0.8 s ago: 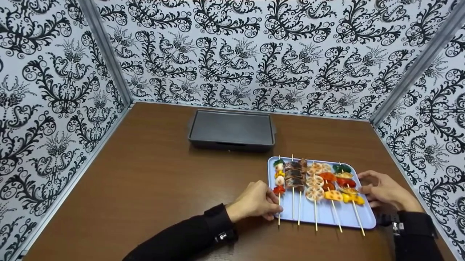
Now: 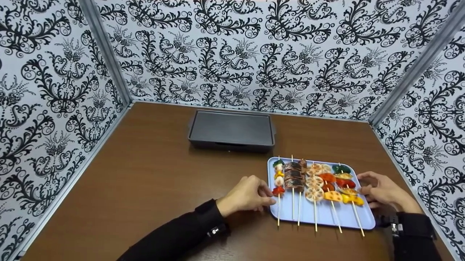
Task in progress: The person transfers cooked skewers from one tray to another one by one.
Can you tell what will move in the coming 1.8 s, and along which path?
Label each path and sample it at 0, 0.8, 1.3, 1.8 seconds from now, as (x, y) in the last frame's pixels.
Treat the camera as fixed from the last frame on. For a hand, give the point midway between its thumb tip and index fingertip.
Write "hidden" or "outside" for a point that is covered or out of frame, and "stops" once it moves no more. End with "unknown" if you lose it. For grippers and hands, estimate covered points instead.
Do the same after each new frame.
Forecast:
left hand: (275, 203) (251, 176) (235, 165) (223, 158)
right hand: (359, 187) (358, 186) (359, 183) (358, 174)

